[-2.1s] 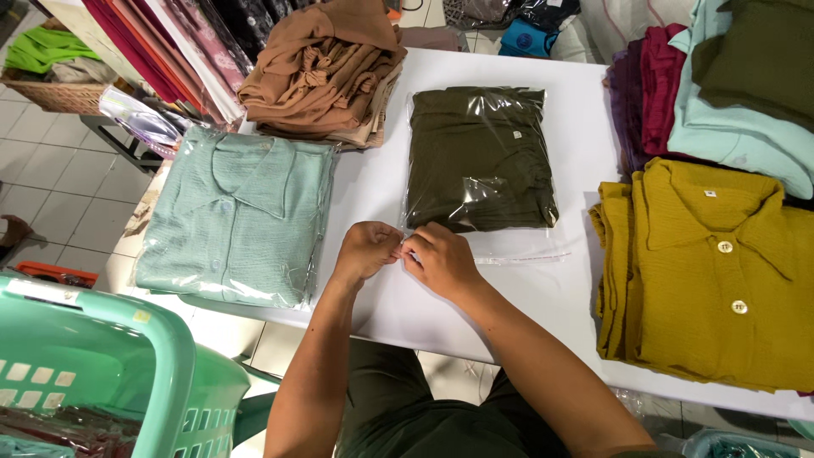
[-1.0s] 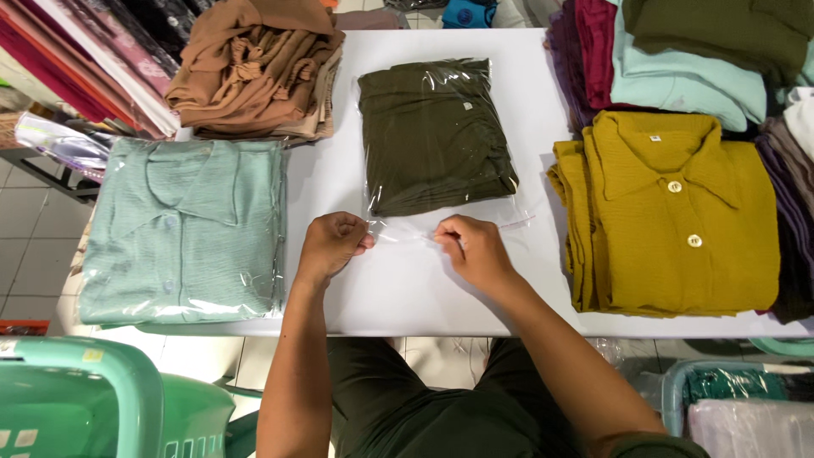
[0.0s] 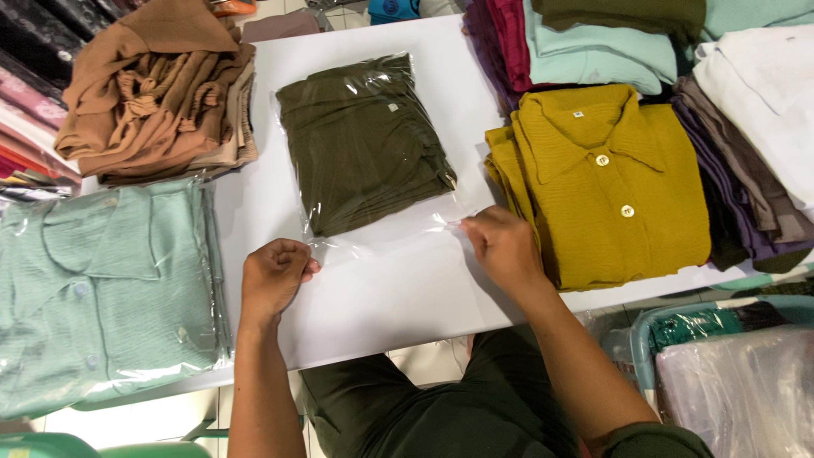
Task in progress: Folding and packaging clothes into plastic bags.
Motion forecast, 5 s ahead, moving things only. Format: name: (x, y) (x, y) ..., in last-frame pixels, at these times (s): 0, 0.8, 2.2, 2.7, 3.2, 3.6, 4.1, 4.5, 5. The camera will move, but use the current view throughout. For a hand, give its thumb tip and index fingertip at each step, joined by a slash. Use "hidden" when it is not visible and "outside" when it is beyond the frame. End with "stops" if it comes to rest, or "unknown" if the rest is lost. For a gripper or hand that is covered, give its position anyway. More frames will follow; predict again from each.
olive green shirt in clear plastic bag: (364, 149) (369, 148) (371, 147) (362, 165) (354, 165) (356, 164) (351, 154) (349, 153) (362, 162)
thin adhesive backing strip: (448, 225) (474, 222) hidden hidden hidden hidden hidden hidden hidden
left hand: (308, 252)/(310, 251) (309, 251)/(311, 252) (295, 263)/(303, 257) (278, 275)/(279, 258) (304, 278)/(306, 277) (293, 271)/(288, 271) (276, 239)/(280, 244) (260, 220)/(270, 227) (289, 234)/(291, 244)
right hand: (467, 224)/(464, 231) (485, 220)/(487, 228) (686, 270)/(700, 252) (468, 229)/(453, 225) (451, 230)/(448, 236) (452, 214)/(450, 212) (456, 175)/(461, 174) (460, 168)/(462, 170) (450, 202)/(452, 202)

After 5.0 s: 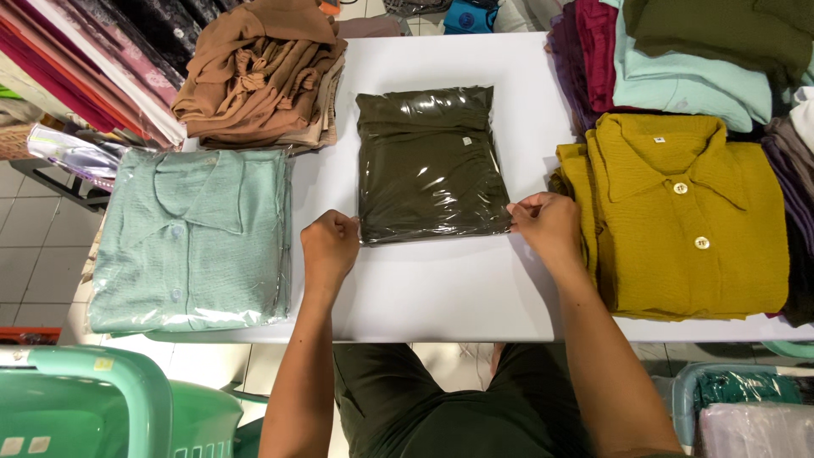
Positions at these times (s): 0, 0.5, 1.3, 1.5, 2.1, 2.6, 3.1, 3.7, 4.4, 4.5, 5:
olive green shirt in clear plastic bag: (430, 164) (430, 163) (430, 159) (431, 164) (420, 198) (420, 198) (421, 197) (421, 196) (420, 204) (420, 205) (413, 205)
left hand: (352, 220)/(352, 230) (361, 220)/(352, 222) (407, 217)/(400, 212) (384, 221)/(374, 214) (402, 214)/(382, 199) (407, 171)/(398, 146) (408, 170)/(399, 148) (410, 171)/(399, 150) (407, 180)/(392, 155) (406, 181)/(391, 155) (383, 192)/(361, 163)
right hand: (510, 214)/(512, 214) (509, 206)/(526, 201) (470, 218)/(480, 207) (474, 235)/(492, 207) (465, 218)/(478, 183) (423, 159)/(436, 126) (422, 160)/(435, 131) (422, 161)/(435, 130) (421, 166)/(436, 124) (419, 168)/(432, 129) (417, 167)/(428, 132)

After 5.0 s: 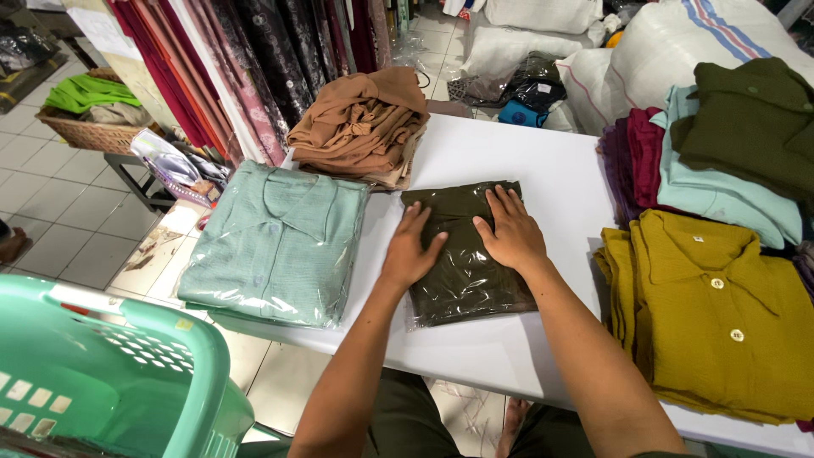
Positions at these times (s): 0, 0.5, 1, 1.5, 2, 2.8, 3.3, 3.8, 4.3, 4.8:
olive green shirt in clear plastic bag: (467, 252) (480, 251) (485, 248) (466, 228) (474, 268) (465, 274) (285, 226) (268, 239) stops
left hand: (445, 235)/(429, 208) (378, 227)/(390, 226) (381, 232)/(390, 264) (394, 231)/(404, 239) (396, 265)/(381, 270) (429, 294)/(399, 274) (277, 271)/(200, 261) (262, 278)/(196, 262) (289, 247)/(230, 223) (310, 252)/(245, 219)
right hand: (476, 221)/(489, 195) (417, 239)/(431, 232) (437, 228)/(444, 234) (514, 201)/(508, 201) (547, 218)/(552, 219) (486, 208)/(512, 227) (296, 142)/(319, 133) (248, 155)/(262, 134) (227, 184)/(226, 167) (260, 162)/(254, 149)

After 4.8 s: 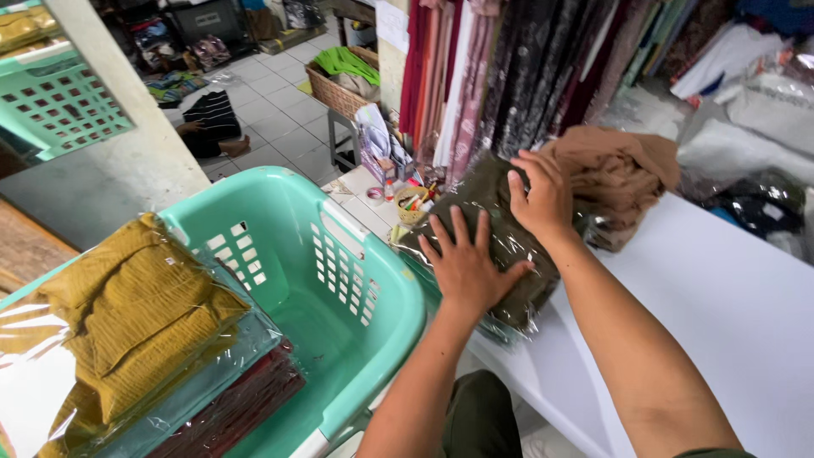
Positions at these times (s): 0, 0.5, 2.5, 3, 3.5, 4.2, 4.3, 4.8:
empty clear plastic bag: hidden hidden outside outside outside (693, 446) (687, 413) (691, 382)
left hand: (530, 269)/(483, 214) (687, 344)/(673, 294) unknown
right hand: (510, 172)/(511, 160) (671, 335)/(691, 316) outside outside outside (730, 356)/(730, 351) (711, 343)/(712, 339) (703, 352)/(733, 332)

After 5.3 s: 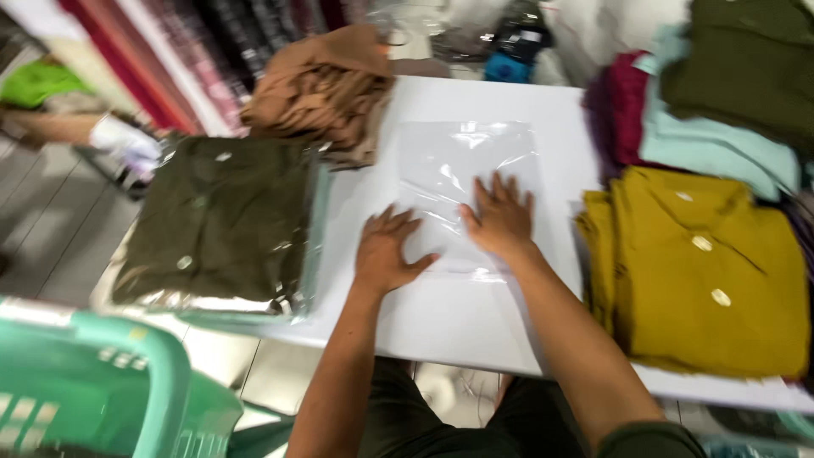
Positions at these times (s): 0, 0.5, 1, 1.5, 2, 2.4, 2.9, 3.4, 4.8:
empty clear plastic bag: (468, 201) (485, 202) stops
mustard yellow button shirt: (712, 274) (712, 274) (699, 273) (711, 273) (709, 269) (708, 259) (669, 270) (661, 278) (466, 247)
left hand: (434, 257)/(422, 220) (432, 251)/(415, 218) (631, 265)/(609, 259) (698, 275)/(629, 264) (699, 249)/(672, 248) (695, 239)/(674, 237) (618, 239)/(607, 245) (661, 242)/(592, 226) (403, 222)/(399, 224)
right hand: (462, 205)/(478, 178) (632, 263)/(636, 237) (769, 309)/(779, 306) (773, 308)/(793, 321) outside/(771, 337) outside/(762, 326) outside/(738, 300) (758, 257)/(723, 269) (530, 236)/(531, 241)

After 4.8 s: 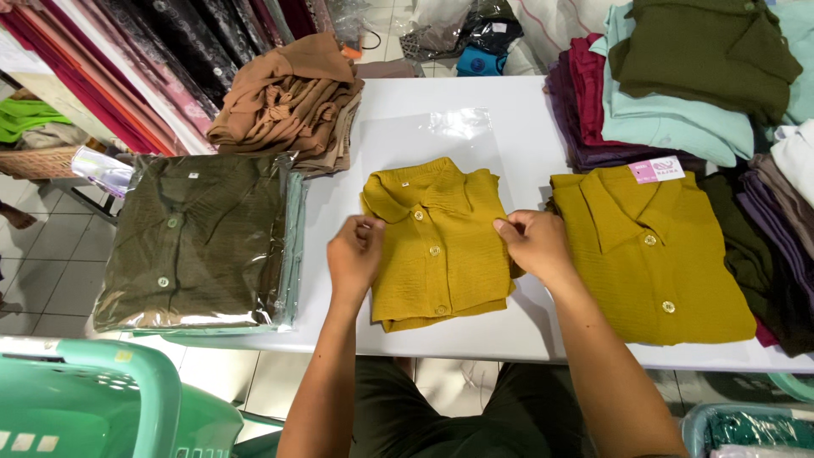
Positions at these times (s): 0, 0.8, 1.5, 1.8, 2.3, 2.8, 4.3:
mustard yellow button shirt: (439, 244) (446, 244) (446, 247) (442, 248) (444, 248) (442, 245) (444, 209)
left hand: (376, 226)/(373, 228) (404, 273)/(396, 283) (411, 268)/(382, 273) (394, 266)/(379, 270) (404, 251)/(377, 268) (432, 249)/(384, 250) (380, 179)/(431, 204)
right hand: (500, 228)/(502, 233) (508, 237)/(520, 230) (498, 246)/(515, 253) (496, 248)/(510, 259) (481, 226)/(505, 230) (466, 230)/(489, 236) (427, 249)/(468, 203)

